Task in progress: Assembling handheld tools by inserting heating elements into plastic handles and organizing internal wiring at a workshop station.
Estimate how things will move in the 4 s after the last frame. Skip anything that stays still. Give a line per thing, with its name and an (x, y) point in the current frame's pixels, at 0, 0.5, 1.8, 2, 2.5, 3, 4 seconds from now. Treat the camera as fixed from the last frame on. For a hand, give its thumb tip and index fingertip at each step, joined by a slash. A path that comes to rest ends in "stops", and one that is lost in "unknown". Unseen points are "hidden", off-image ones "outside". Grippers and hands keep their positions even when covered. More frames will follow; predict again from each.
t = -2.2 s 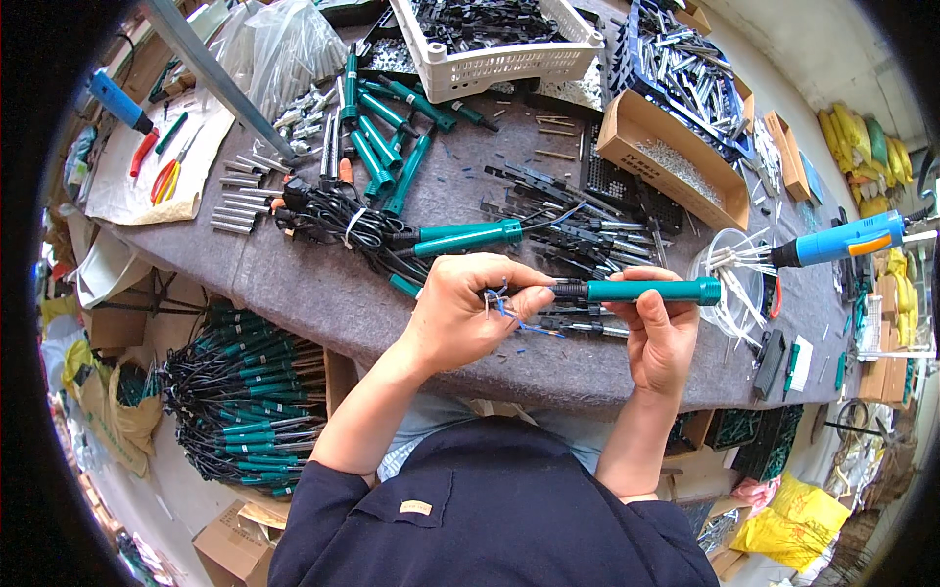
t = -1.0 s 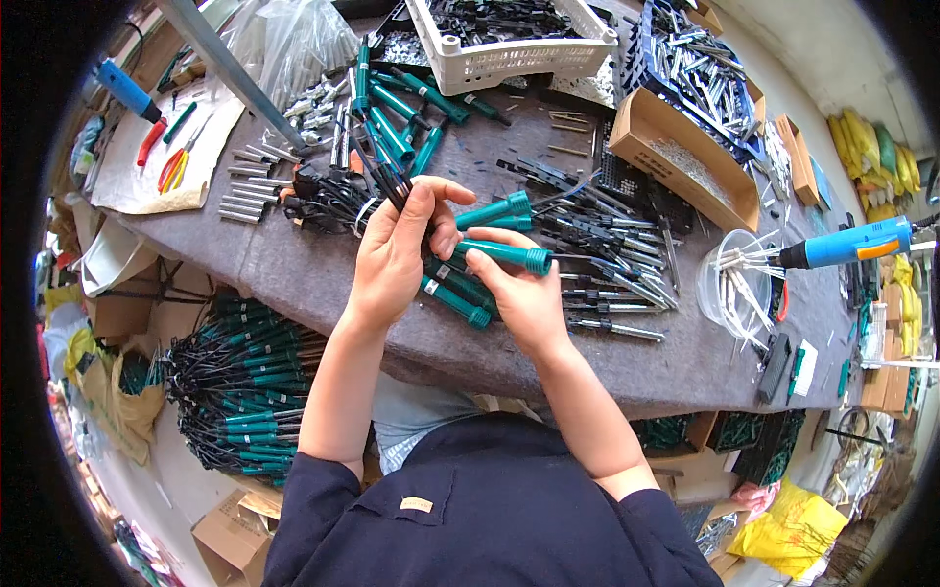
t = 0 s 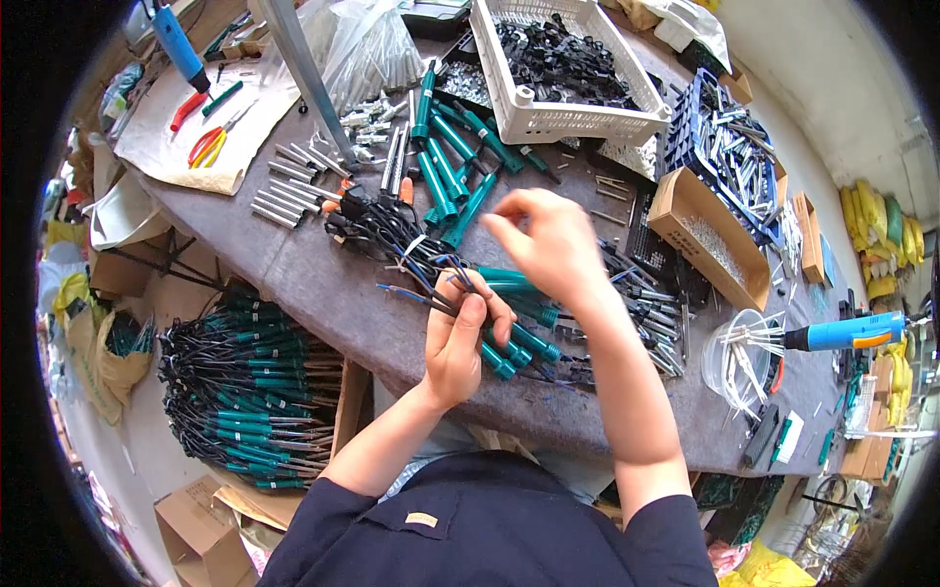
green plastic handle: (436, 186) (628, 235) (656, 374) (631, 393) (668, 374) (664, 370) (671, 364)
bunch of black power cords: (452, 298) (489, 307) (502, 329) (505, 330) (501, 333) (499, 333) (507, 337)
left hand: (472, 295)/(491, 288) (531, 301)/(527, 309) (548, 332)/(544, 330) (549, 333)/(545, 329) (549, 333)/(544, 331) (548, 332)/(544, 327) (550, 348)/(543, 345)
right hand: (493, 222)/(506, 216) (674, 219)/(664, 203) (644, 332)/(629, 330) (610, 373)/(597, 374) (659, 356)/(643, 345) (660, 352)/(640, 343) (630, 356)/(631, 336)

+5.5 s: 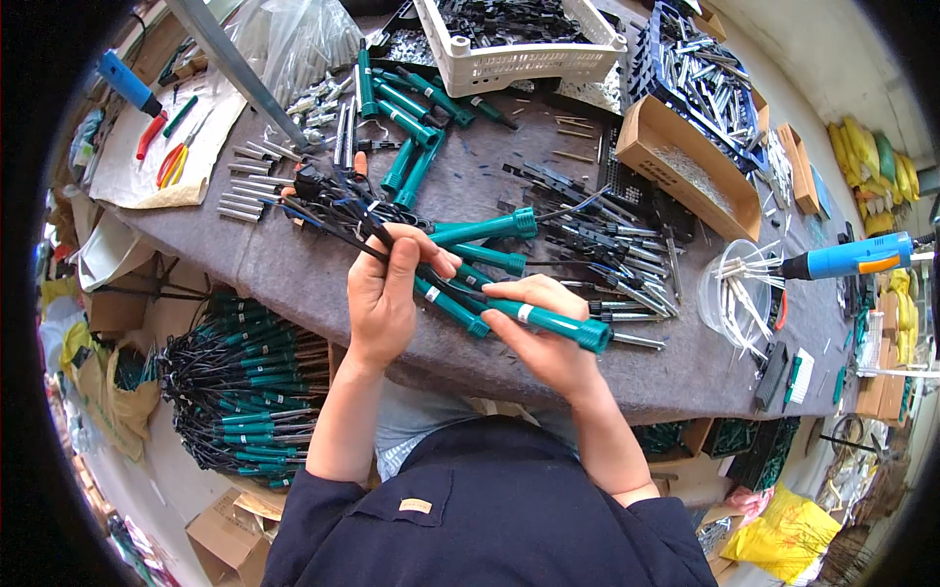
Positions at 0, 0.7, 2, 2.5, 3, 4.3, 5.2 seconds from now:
green plastic handle: (543, 320) (483, 358) hidden hidden hidden hidden hidden
green plastic handle: (419, 170) (419, 170) (417, 179) (620, 204) (606, 291) (617, 301) (639, 300)
bunch of black power cords: (382, 247) (362, 246) (405, 262) (460, 266) (498, 291) (488, 291) (481, 293)
left hand: (410, 241)/(430, 250) (374, 235)/(407, 238) (420, 262)/(447, 247) (496, 251)/(493, 255) (538, 292)/(530, 282) (537, 297)/(528, 290) (526, 289)/(522, 289)
right hand: (491, 317)/(494, 291) (500, 388)/(509, 359) (439, 183)/(421, 173) (577, 214)/(589, 212) (547, 301)/(556, 282) (545, 301)/(556, 290) (618, 284)/(623, 282)

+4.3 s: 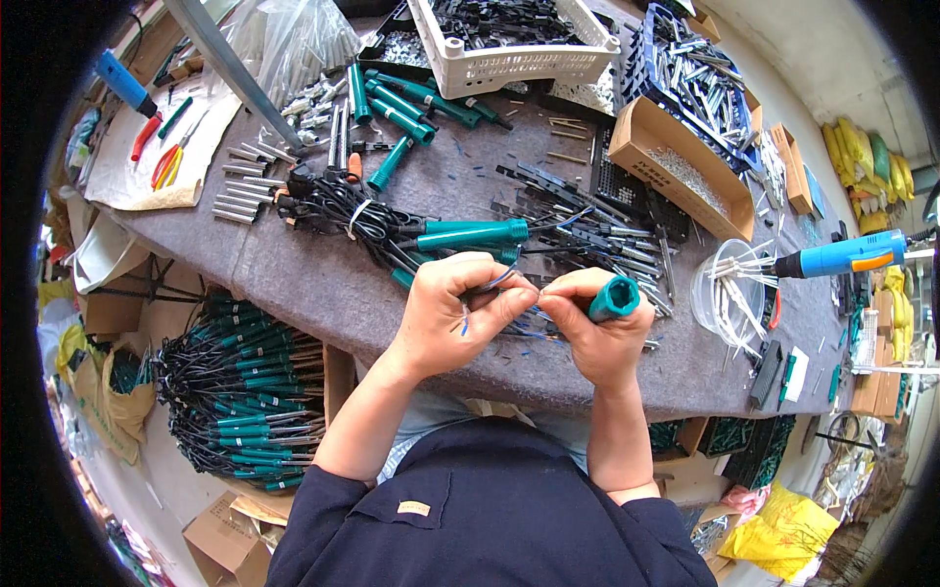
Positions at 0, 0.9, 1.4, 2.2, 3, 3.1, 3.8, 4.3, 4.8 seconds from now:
green plastic handle: (611, 301) (631, 299) (627, 295) (626, 286) (613, 308) (613, 309) (618, 293) (593, 306) (572, 316)
bunch of black power cords: (482, 292) (475, 293) (474, 296) (479, 309) (450, 297) (450, 297) (461, 304) (452, 309) (432, 300)
left hand: (531, 297)/(522, 291) (520, 289)/(516, 290) (522, 299)/(516, 297) (516, 328)/(508, 323) (505, 295)/(500, 278) (503, 295)/(497, 278) (476, 317)/(472, 307) (481, 314)/(480, 303) (485, 301)/(471, 287)
right hand: (539, 301)/(550, 290) (612, 284)/(617, 282) (611, 280)/(615, 279) (583, 286)/(593, 289) (578, 307)/(587, 283) (574, 311)/(586, 285) (568, 307)/(577, 288) (541, 322)/(545, 299) (523, 322)/(523, 297)

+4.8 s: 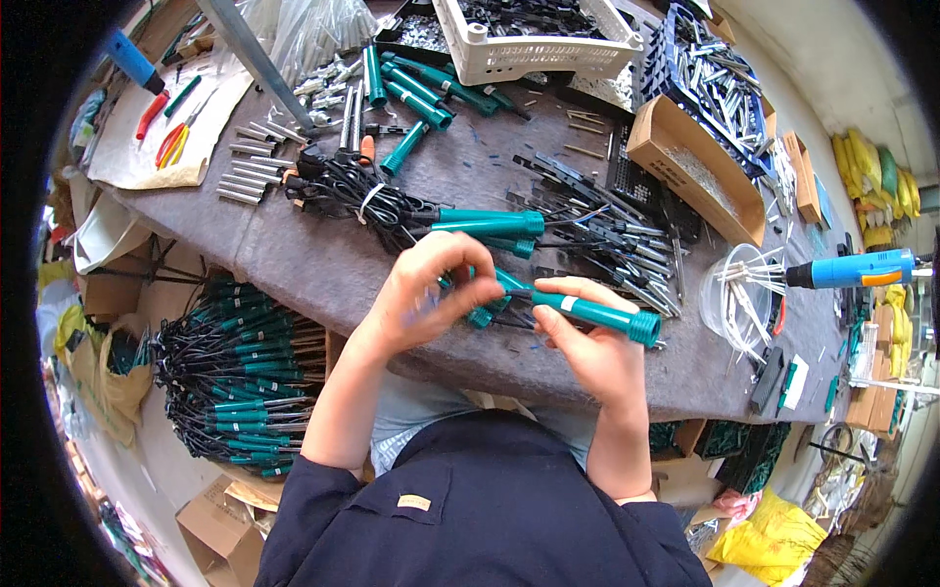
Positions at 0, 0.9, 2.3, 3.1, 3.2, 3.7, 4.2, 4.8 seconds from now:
green plastic handle: (590, 313) (495, 372) hidden hidden hidden hidden hidden hidden
green plastic handle: (419, 106) (419, 106) (419, 106) (615, 220) (641, 235) (644, 293) (655, 304) (679, 307)
bunch of black power cords: (445, 289) (402, 310) (405, 308) (490, 264) (510, 263) (533, 291) (529, 287) (524, 305)
left hand: (499, 293)/(486, 278) (458, 329)/(424, 282) (420, 298)/(425, 256) (521, 247)/(541, 254) (539, 258)/(546, 260) (559, 281)/(563, 269) (558, 288)/(563, 267) (556, 302)/(552, 300)
right hand: (537, 316)/(538, 290) (464, 353)/(472, 324) (474, 191)/(469, 144) (607, 213)/(619, 206) (626, 227)/(628, 226) (575, 281)/(593, 270) (681, 258)/(626, 266) (659, 303)/(664, 290)

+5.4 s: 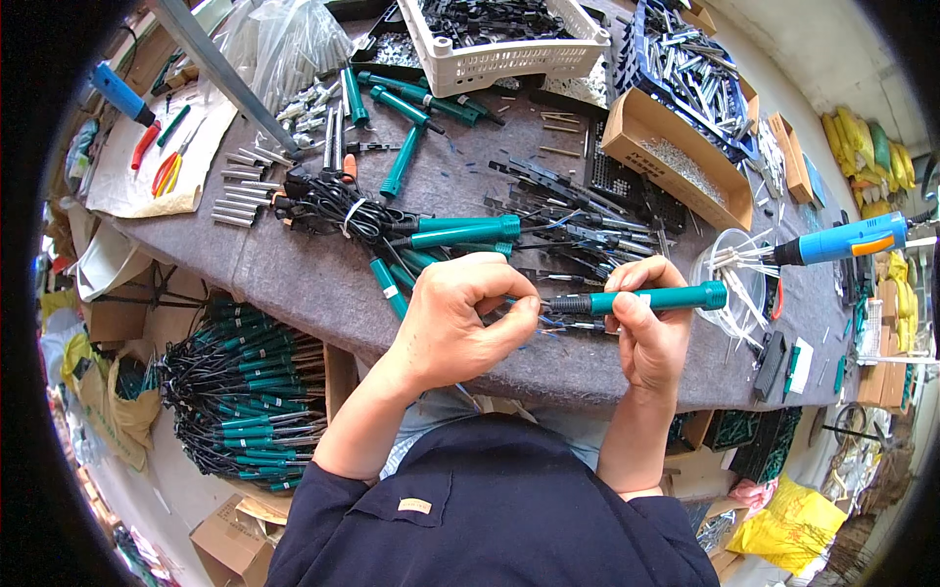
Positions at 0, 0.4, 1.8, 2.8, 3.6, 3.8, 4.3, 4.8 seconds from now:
green plastic handle: (646, 299) (637, 299) (619, 310) (553, 295) (452, 273) (449, 249) (455, 272) (455, 272)
green plastic handle: (401, 161) (401, 161) (401, 161) (401, 161) (401, 161) (401, 161) (413, 161) (648, 285)
bunch of black power cords: (499, 310) (495, 303) (476, 311) (458, 292) (388, 250) (375, 240) (386, 250) (386, 250)
left hand: (528, 306)/(522, 304) (527, 301)/(521, 301) (509, 325)/(506, 310) (451, 305)/(473, 263) (407, 274)/(421, 235) (383, 250)/(394, 231) (405, 183)/(381, 184) (429, 321)/(458, 281)
right hand: (617, 300)/(630, 283) (604, 308)/(615, 283) (577, 318)/(583, 289) (506, 308)/(508, 278) (515, 283)/(513, 257) (562, 233)/(546, 227) (592, 264)/(658, 223) (597, 287)/(609, 267)

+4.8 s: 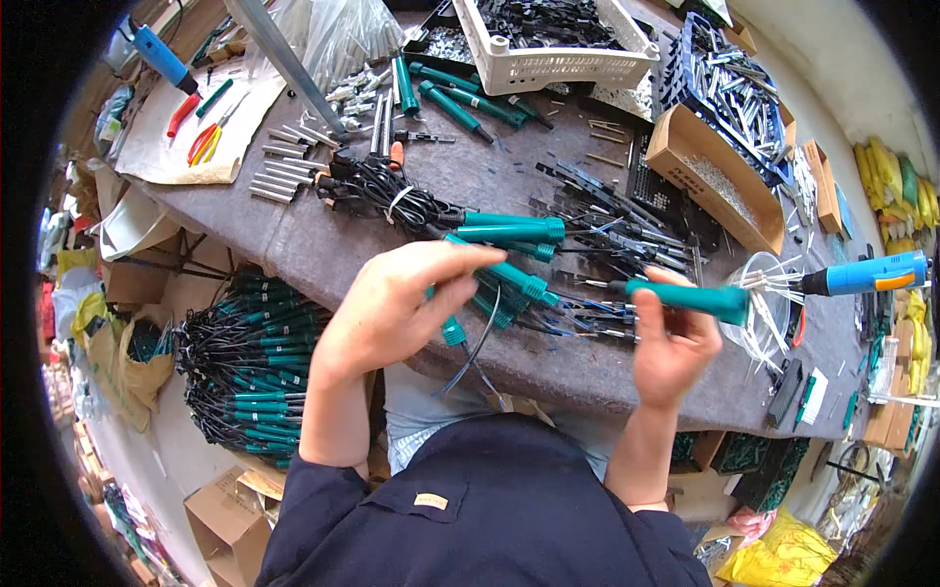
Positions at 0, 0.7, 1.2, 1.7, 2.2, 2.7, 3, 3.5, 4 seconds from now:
green plastic handle: (683, 298) (686, 337) (647, 341) (677, 338) (669, 335) (655, 336) (634, 331) (640, 316) (645, 324)
bunch of black power cords: (414, 213) (563, 325) (558, 343) (548, 338) (549, 334) (541, 329) (542, 326) (551, 315) (557, 307)
left hand: (470, 312)/(503, 276) (589, 337)/(588, 325) (580, 345)/(576, 337) (574, 345)/(569, 340) (572, 342)/(567, 340) (562, 342)/(551, 336) (545, 337)/(543, 331) (554, 310)/(566, 298) (556, 298)/(567, 301)
right hand: (635, 295)/(648, 277) (680, 328)/(666, 327) (590, 355)/(600, 333) (667, 331)/(649, 327) (653, 328)/(638, 323) (616, 340)/(613, 324) (596, 340)/(593, 319) (595, 323)/(592, 309) (609, 326)/(603, 313)

